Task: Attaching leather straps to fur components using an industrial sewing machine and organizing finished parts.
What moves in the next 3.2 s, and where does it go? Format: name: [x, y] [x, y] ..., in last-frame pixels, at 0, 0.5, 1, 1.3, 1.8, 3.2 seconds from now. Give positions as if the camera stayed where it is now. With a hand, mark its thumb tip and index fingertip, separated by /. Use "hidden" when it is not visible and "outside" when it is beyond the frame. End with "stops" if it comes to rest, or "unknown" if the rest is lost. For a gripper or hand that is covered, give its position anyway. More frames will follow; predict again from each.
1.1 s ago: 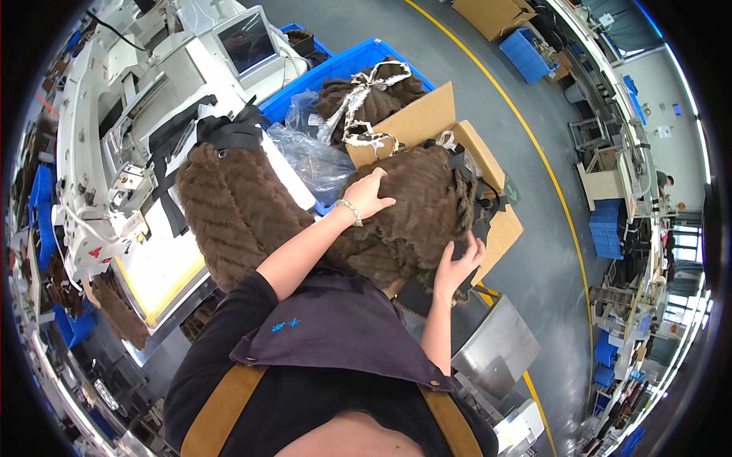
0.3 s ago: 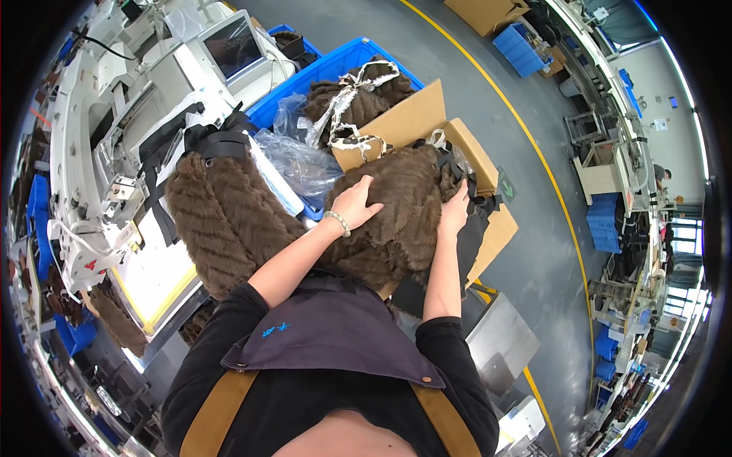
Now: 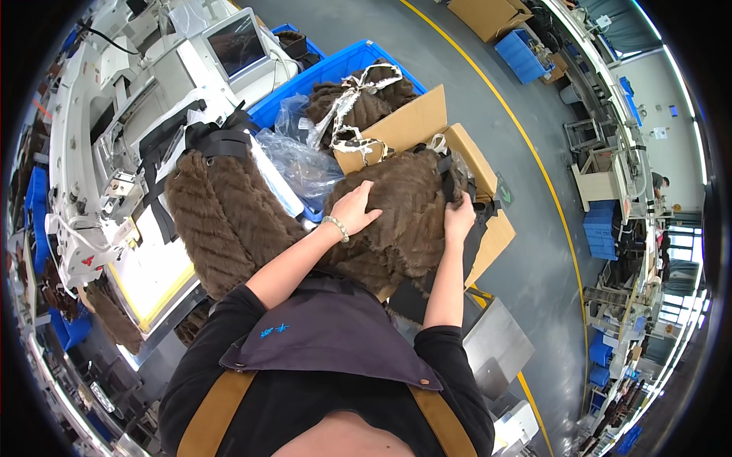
brown fur panel with black backing and strap: [456, 189] [456, 172] [408, 207] [416, 206] [472, 198] [407, 190]
left hand: [379, 211]/[369, 184] [383, 205]/[376, 172] [375, 212]/[370, 195] [376, 211]/[363, 192] [382, 234]/[374, 197] [379, 210]/[369, 217]
right hand: [453, 202]/[462, 191] [471, 193]/[480, 168] [371, 262]/[389, 228] [400, 261]/[415, 240] [487, 220]/[499, 210] [402, 222]/[405, 210]

